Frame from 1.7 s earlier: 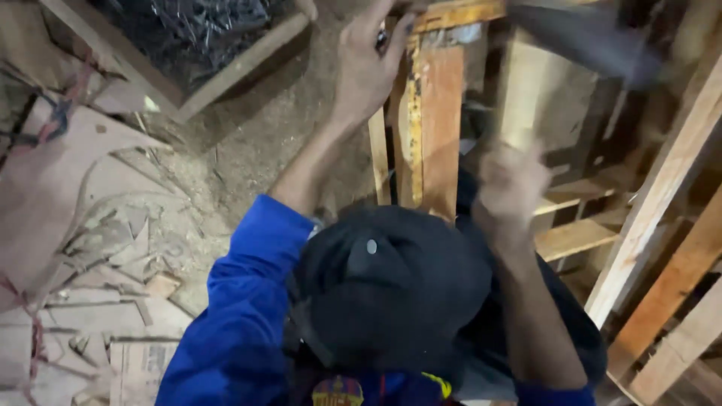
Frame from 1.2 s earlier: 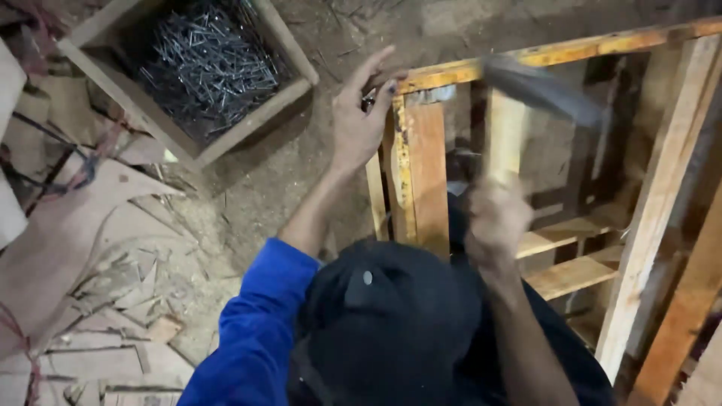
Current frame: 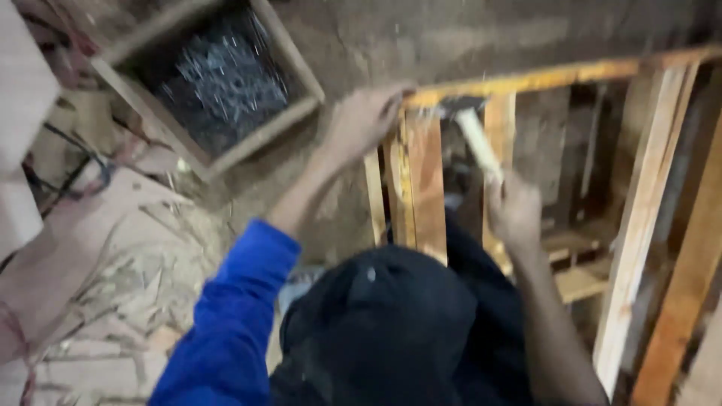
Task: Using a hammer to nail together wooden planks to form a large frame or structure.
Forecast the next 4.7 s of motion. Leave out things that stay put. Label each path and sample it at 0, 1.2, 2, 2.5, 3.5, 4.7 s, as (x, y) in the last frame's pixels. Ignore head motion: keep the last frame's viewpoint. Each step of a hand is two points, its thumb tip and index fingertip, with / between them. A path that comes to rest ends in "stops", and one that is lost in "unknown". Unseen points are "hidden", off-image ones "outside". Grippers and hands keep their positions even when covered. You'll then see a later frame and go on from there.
hammer with wooden handle: (479, 144) (503, 99) (536, 70) outside outside outside
handful of nails: hidden (381, 43) outside (424, 18) outside outside
left hand: (398, 92)/(410, 77) (387, 25)/(396, 30) outside (436, 13)/(436, 12) outside outside
right hand: (491, 174)/(494, 180) (519, 120)/(526, 131) (549, 88)/(562, 94) outside outside outside

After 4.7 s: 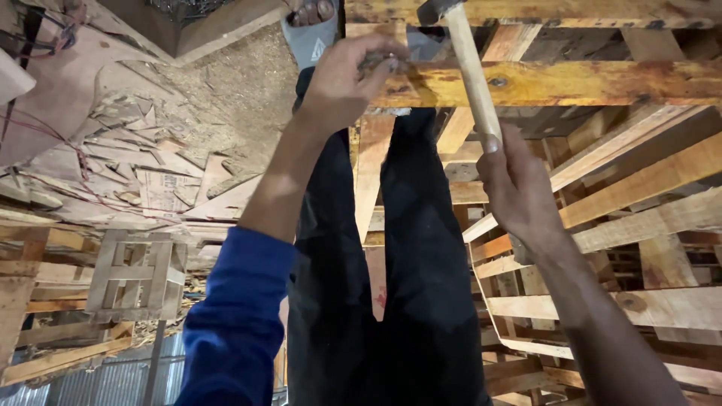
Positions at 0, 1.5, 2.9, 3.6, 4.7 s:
hammer with wooden handle: (475, 81) (495, 80) (451, 57) (464, 73) (445, 102)
handful of nails: (378, 62) (329, 87) (365, 79) (361, 83) (365, 87)
left hand: (391, 65)/(403, 50) (353, 83)/(343, 80) (376, 78)/(377, 64) (379, 87)/(374, 75) (381, 99)/(376, 88)
right hand: (488, 141)/(475, 140) (529, 139)/(531, 154) (480, 115)/(487, 134) (492, 130)/(495, 149) (507, 125)/(509, 144)

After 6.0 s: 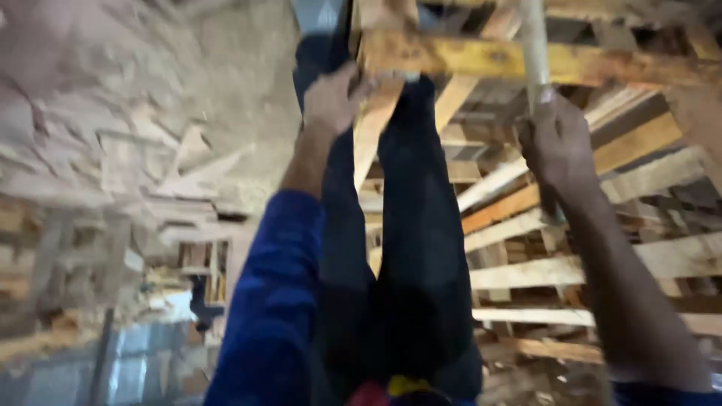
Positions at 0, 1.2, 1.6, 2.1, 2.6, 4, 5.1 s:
hammer with wooden handle: (536, 56) (355, 165) (341, 188) (348, 190) (362, 201) (341, 179) (363, 163)
handful of nails: hidden (186, 320) (273, 213) hidden hidden hidden hidden
left hand: (373, 84)/(354, 83) (187, 319)/(197, 311) (274, 208)/(275, 204) (291, 186)/(287, 184) (299, 183)/(289, 181) (312, 187)/(305, 186) (310, 184)/(304, 184)
right hand: (532, 105)/(522, 135) (376, 182)/(390, 175) (356, 197)/(359, 187) (355, 194)/(351, 184) (359, 203)/(361, 187) (355, 207)/(354, 196) (385, 211)/(389, 197)

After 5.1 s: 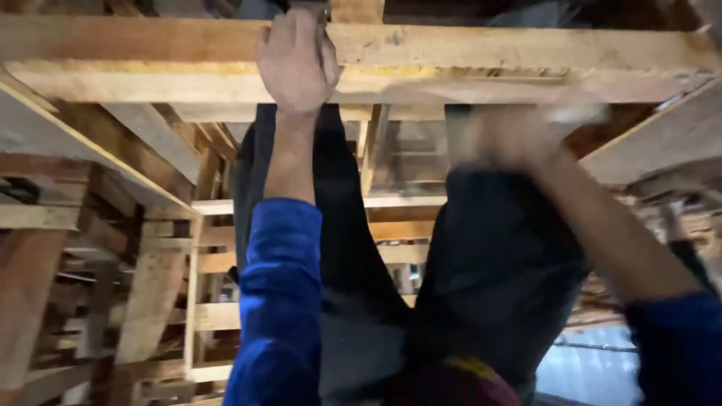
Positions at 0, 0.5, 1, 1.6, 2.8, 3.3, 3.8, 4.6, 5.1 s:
hammer with wooden handle: (463, 138) (431, 157) (404, 134) (433, 149) (463, 66) (491, 49) (448, 66) outside (460, 121)
handful of nails: hidden hidden hidden hidden (383, 72) (385, 70) (370, 65) hidden hidden
left hand: (333, 57)/(329, 43) (329, 53)/(327, 36) (342, 48)/(342, 27) (348, 53)/(346, 48) (395, 70)/(396, 63) (397, 66)/(394, 60) (388, 64)/(386, 61) (329, 73)/(320, 70) (340, 50)/(334, 49)
right hand: (461, 210)/(473, 198) (439, 170)/(459, 177) (416, 156)/(421, 171) (427, 186)/(422, 188) (494, 116)/(504, 118) (507, 111)/(516, 101) (482, 113)/(492, 113) (520, 137)/(528, 105) (504, 163)/(504, 167)

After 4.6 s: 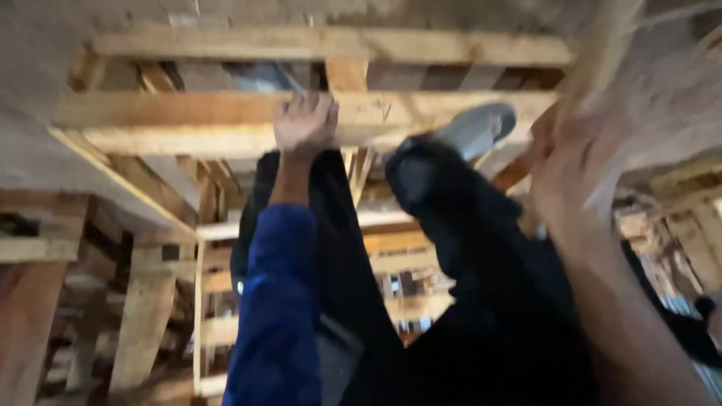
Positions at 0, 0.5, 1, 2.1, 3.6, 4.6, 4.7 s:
hammer with wooden handle: (598, 56) (449, 142) (472, 52) (340, 128) (244, 88) (268, 86) (334, 32)
left hand: (334, 105)/(326, 104) (344, 88)/(339, 87) (339, 68)/(334, 60) (188, 96)/(194, 101) (199, 98)/(197, 86) (251, 211)/(267, 210) (268, 209)/(281, 204)
right hand: (500, 163)/(505, 136) (488, 178)/(487, 179) (470, 151)/(480, 145) (360, 166)/(372, 172) (277, 120)/(305, 141) (293, 101)/(320, 113) (288, 99)/(317, 113)

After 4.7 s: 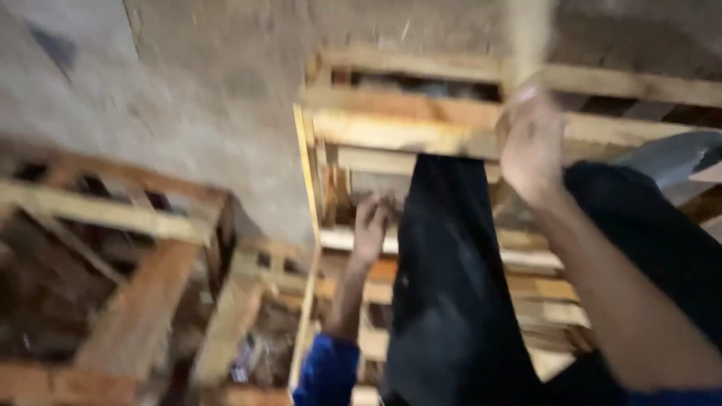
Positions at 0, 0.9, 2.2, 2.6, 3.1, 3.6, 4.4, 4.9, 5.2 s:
hammer with wooden handle: (527, 45) (576, 113) (577, 145) (576, 162) (577, 147) (582, 138) (557, 125) (532, 138) (533, 130)
handful of nails: hidden (479, 71) hidden hidden hidden hidden (466, 54) (458, 63) (482, 63)
left hand: (388, 198)/(397, 196) (486, 72)/(488, 67) (499, 97)/(509, 79) (493, 92)/(500, 80) (504, 75)/(514, 63) (508, 76)/(519, 53) (466, 61)/(465, 40) (467, 61)/(474, 56) (495, 68)/(498, 61)
right hand: (465, 95)/(477, 113) (591, 154)/(580, 174) (572, 187)/(586, 179) (579, 162)/(595, 145) (577, 155)/(596, 149) (573, 149)/(603, 140) (550, 138)/(576, 127) (535, 154)/(550, 140) (534, 145)/(555, 128)

